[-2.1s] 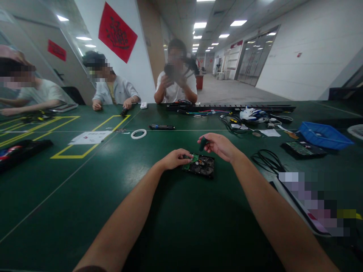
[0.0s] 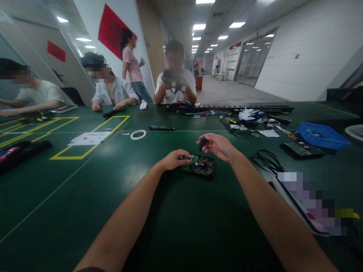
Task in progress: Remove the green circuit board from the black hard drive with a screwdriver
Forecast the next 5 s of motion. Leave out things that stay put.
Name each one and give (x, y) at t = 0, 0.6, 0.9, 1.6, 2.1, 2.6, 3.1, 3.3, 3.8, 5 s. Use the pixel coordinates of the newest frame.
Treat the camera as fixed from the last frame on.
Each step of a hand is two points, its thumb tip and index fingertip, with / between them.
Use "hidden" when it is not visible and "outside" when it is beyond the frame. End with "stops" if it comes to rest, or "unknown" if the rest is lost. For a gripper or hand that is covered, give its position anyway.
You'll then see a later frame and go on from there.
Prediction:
right hand: (205, 137)/(201, 138) (204, 138)/(201, 137) (204, 138)/(200, 137) (204, 138)/(201, 138) (204, 138)/(201, 137) (204, 139)/(204, 140) (205, 140)/(200, 140) (204, 140)/(200, 143) (204, 141)/(200, 145) (204, 138)/(198, 140)

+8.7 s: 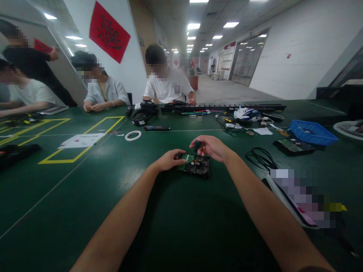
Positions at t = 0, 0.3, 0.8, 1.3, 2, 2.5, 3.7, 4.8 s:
right hand: (198, 139)/(194, 142) (197, 137)/(196, 137) (198, 137)/(196, 140) (199, 137)/(194, 138) (198, 135)/(195, 133) (195, 139)/(193, 129) (196, 140)/(194, 131) (194, 142)/(193, 133)

